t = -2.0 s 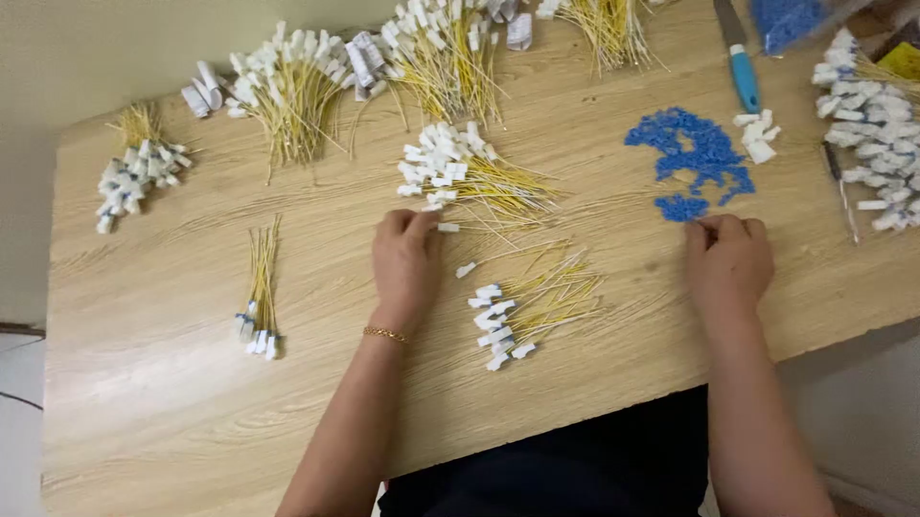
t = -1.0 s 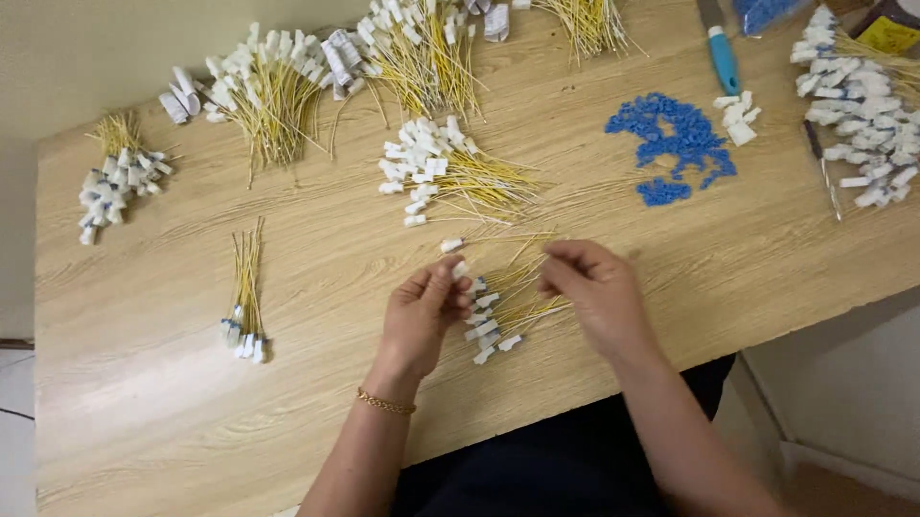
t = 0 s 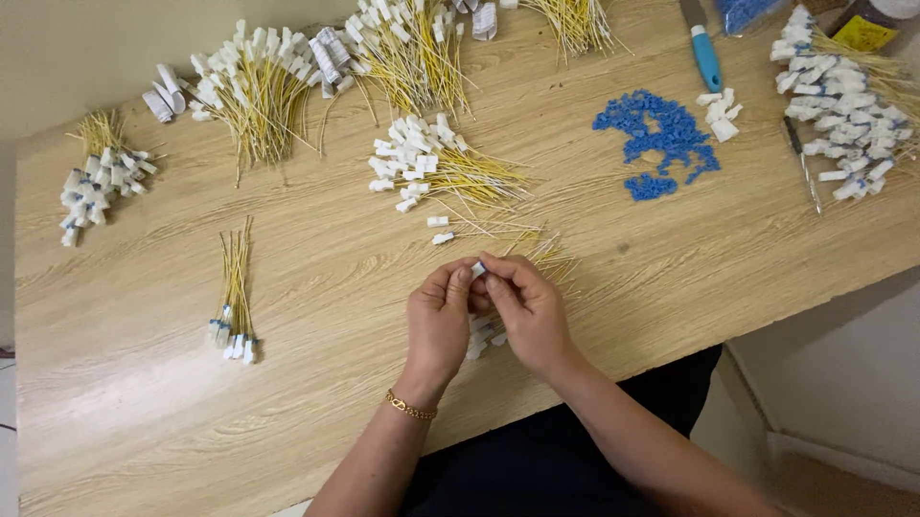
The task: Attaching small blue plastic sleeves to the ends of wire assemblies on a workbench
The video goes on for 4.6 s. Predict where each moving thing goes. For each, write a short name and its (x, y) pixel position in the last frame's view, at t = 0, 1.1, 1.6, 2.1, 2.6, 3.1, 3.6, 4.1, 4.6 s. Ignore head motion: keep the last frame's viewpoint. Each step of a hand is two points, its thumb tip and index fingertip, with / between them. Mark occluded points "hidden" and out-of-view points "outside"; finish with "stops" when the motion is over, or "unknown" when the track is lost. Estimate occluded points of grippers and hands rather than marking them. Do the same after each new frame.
yellow wire with white connector: (477, 269) (455, 276) (455, 276) (455, 276) (455, 276) hidden hidden hidden hidden
yellow wire with white connector: (443, 237) (443, 237) (437, 233) (431, 259) (413, 257) (447, 269) (461, 268) (475, 265) (437, 260)
small blue plastic sleeve: hidden (672, 204) (658, 205) (657, 204) (571, 229) (464, 260) (467, 262) (475, 261) hidden
left hand: (467, 269)/(482, 260) (445, 251)/(436, 240) (431, 242)/(427, 232) (434, 269)/(415, 248) (415, 265)/(411, 253) (448, 281)/(443, 267) (467, 278)/(459, 267) (471, 276)/(467, 268) (425, 252)/(423, 239)
right hand: (486, 280)/(476, 261) (674, 211)/(676, 202) (666, 212)/(665, 205) (652, 214)/(663, 199) (657, 206)/(658, 205) (472, 259)/(469, 255) (465, 264)/(460, 261) (483, 276)/(475, 263) (662, 206)/(673, 198)

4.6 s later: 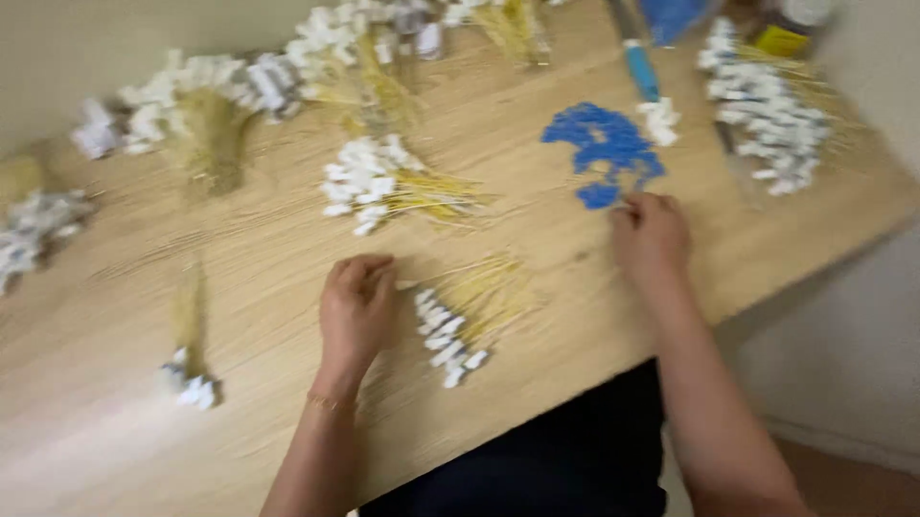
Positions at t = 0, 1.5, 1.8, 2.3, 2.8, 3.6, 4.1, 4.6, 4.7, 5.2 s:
yellow wire with white connector: hidden (402, 244) (421, 254) (423, 256) (429, 268) (399, 284) stops
small blue plastic sleeve: (621, 205) (410, 228) (404, 227) (409, 236) (428, 245) hidden hidden hidden hidden hidden
small blue plastic sleeve: hidden hidden hidden hidden hidden (560, 201) (534, 211) (504, 223) (504, 220) (433, 216)
left hand: (392, 274)/(388, 261) (389, 250)/(389, 236) (413, 259)/(410, 248) (413, 257)/(410, 249) (427, 266)/(427, 256) (371, 238)/(361, 227) (368, 244)/(352, 224) (388, 193)/(386, 184) (387, 192)/(385, 185) (396, 231)/(395, 217)
right hand: (619, 210)/(628, 202) (422, 245)/(422, 234) (412, 239)/(413, 230) (420, 253)/(410, 233) (523, 226)/(522, 209) (567, 201)/(567, 193) (560, 203)/(566, 197) (502, 228)/(507, 215) (502, 230)/(504, 215) (434, 222)/(431, 208)

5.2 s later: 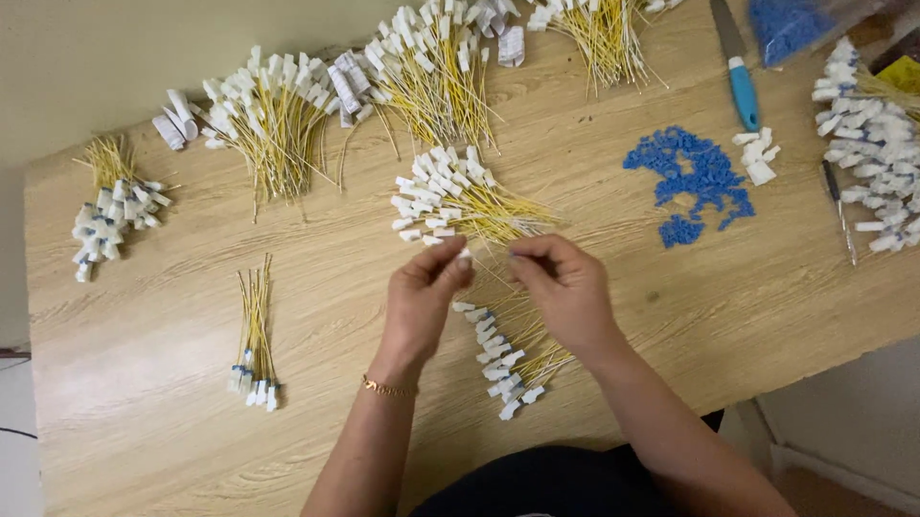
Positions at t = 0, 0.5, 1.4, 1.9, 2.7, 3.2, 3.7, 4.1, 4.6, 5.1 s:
yellow wire with white connector: (464, 253) (493, 277) (491, 302) (476, 287) (476, 287) hidden hidden hidden hidden hidden
yellow wire with white connector: hidden hidden hidden (431, 243) (431, 273) (483, 289) (490, 286) (501, 282) (499, 281) (498, 291)
small blue plastic sleeve: (509, 250) (497, 266) (495, 301) (486, 285) (486, 285) hidden hidden hidden hidden hidden
small blue plastic sleeve: hidden hidden hidden (671, 249) (658, 242) (516, 279) (500, 277) (510, 274) (506, 277) (505, 289)
left hand: (469, 261)/(467, 243) (501, 287)/(499, 265) (496, 308)/(497, 295) (434, 260)/(432, 249) (424, 278)/(433, 266) (479, 297)/(483, 279) (490, 293)/(493, 274) (499, 289)/(503, 271) (492, 286)/(498, 269) (501, 294)/(501, 278)
right hand: (512, 261)/(511, 247) (503, 269)/(500, 260) (556, 291)/(552, 272) (670, 260)/(680, 254) (656, 247)/(661, 250) (512, 287)/(514, 270) (499, 279)/(498, 272) (513, 275)/(510, 269) (509, 294)/(504, 274) (567, 270)/(566, 256)

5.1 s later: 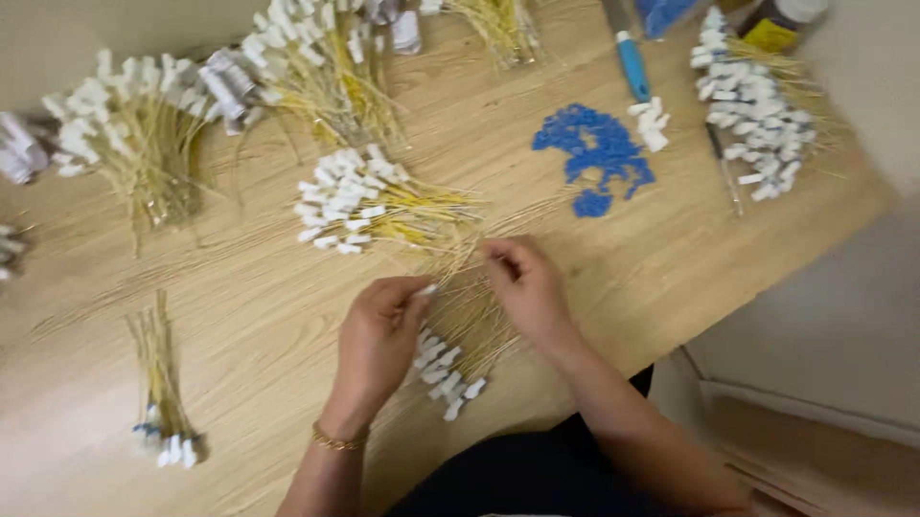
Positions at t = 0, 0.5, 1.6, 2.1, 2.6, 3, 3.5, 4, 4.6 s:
yellow wire with white connector: (427, 290) (407, 290) (407, 290) hidden hidden hidden hidden hidden hidden
yellow wire with white connector: hidden (350, 249) (358, 288) (403, 293) stops
left hand: (427, 294)/(426, 278) (348, 266)/(340, 246) (358, 301)/(353, 284) (396, 307)/(397, 289) (407, 303)/(404, 286) (405, 301)/(404, 283) (413, 297)/(409, 278) (408, 297)/(406, 282) (353, 260)/(343, 243)
right hand: (493, 258)/(489, 245) (598, 202)/(597, 193) (575, 182)/(575, 176) (419, 284)/(419, 270) (411, 286)/(405, 280) (414, 290)/(405, 281) (414, 296)/(409, 281) (422, 309)/(411, 286) (577, 186)/(588, 183)

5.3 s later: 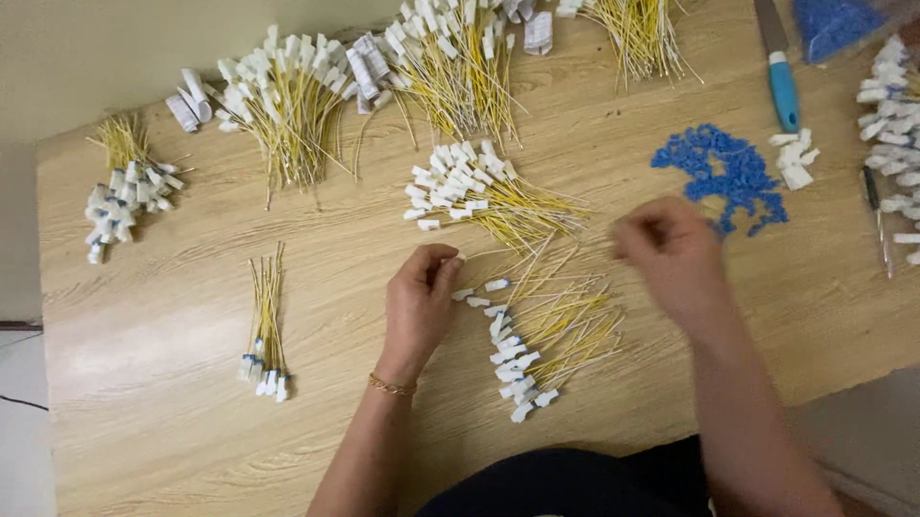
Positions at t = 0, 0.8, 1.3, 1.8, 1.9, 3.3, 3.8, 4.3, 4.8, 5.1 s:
yellow wire with white connector: (460, 257) (505, 282) (505, 282) (511, 281) (511, 279) hidden hidden hidden hidden hidden
small blue plastic sleeve: (614, 233) (508, 273) (510, 276) (515, 277) (514, 275) hidden hidden hidden hidden hidden
large bunch of blue-sleeved yellow wires: (545, 337) (545, 337) (545, 337) (545, 337) (545, 337) (545, 337) (546, 384) (520, 373) (477, 360) (353, 402)
left hand: (455, 260)/(454, 253) (499, 294)/(497, 280) (500, 290)/(499, 275) (502, 288)/(501, 278) (503, 288)/(503, 279) (517, 344)/(524, 336) (487, 360)/(460, 306) (483, 379)/(451, 318) (273, 346)/(229, 332) (271, 344)/(260, 328)
right hand: (622, 227)/(626, 225) (506, 276)/(504, 268) (511, 284)/(507, 276) (520, 296)/(514, 273) (518, 300)/(514, 274) (520, 217)/(526, 213) (565, 447)/(536, 330) (535, 362)/(534, 335) (514, 345)/(514, 337) (375, 364)/(378, 361)

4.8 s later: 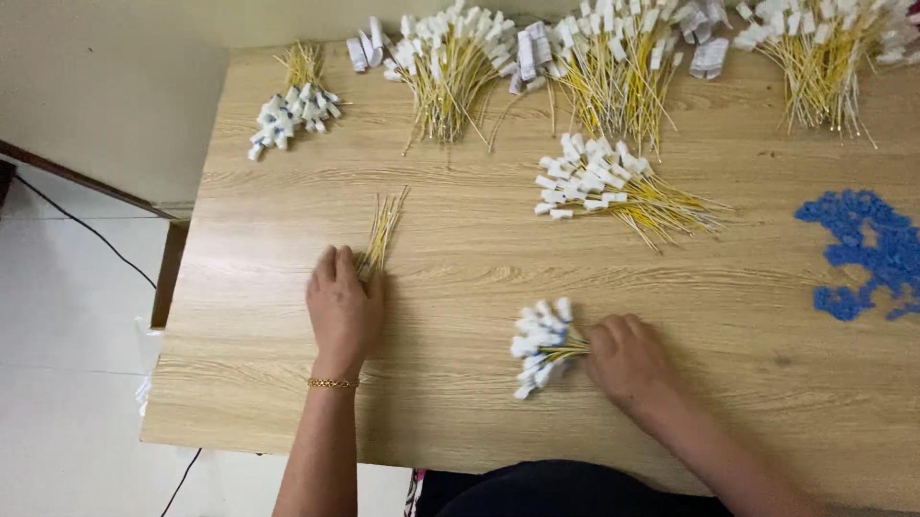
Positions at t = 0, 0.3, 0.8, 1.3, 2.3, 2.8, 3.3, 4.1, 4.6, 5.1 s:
large bunch of blue-sleeved yellow wires: (566, 346) (454, 338) (411, 292) (375, 284) (257, 70) (298, 74) (308, 104) stops
small bunch of blue-sleeved yellow wires: (371, 256) (373, 267) (396, 278) (377, 285) (258, 72) (298, 75) (308, 104) stops
left hand: (378, 274)/(348, 249) (376, 272)/(371, 255) (427, 289)/(393, 268) (386, 268)/(379, 271) (256, 82)/(235, 99) (320, 45)/(306, 62) (393, 68)/(376, 48) (625, 223)/(639, 201) (610, 259)/(613, 235) (601, 266)/(602, 243)
right hand: (596, 349)/(597, 342) (468, 317)/(469, 317) (412, 274)/(421, 263) (475, 267)/(476, 258) (481, 264)/(483, 257) (486, 252)/(483, 247) (510, 259)/(508, 257) (879, 350)/(902, 333) (849, 341)/(848, 330) (812, 328)/(821, 328)

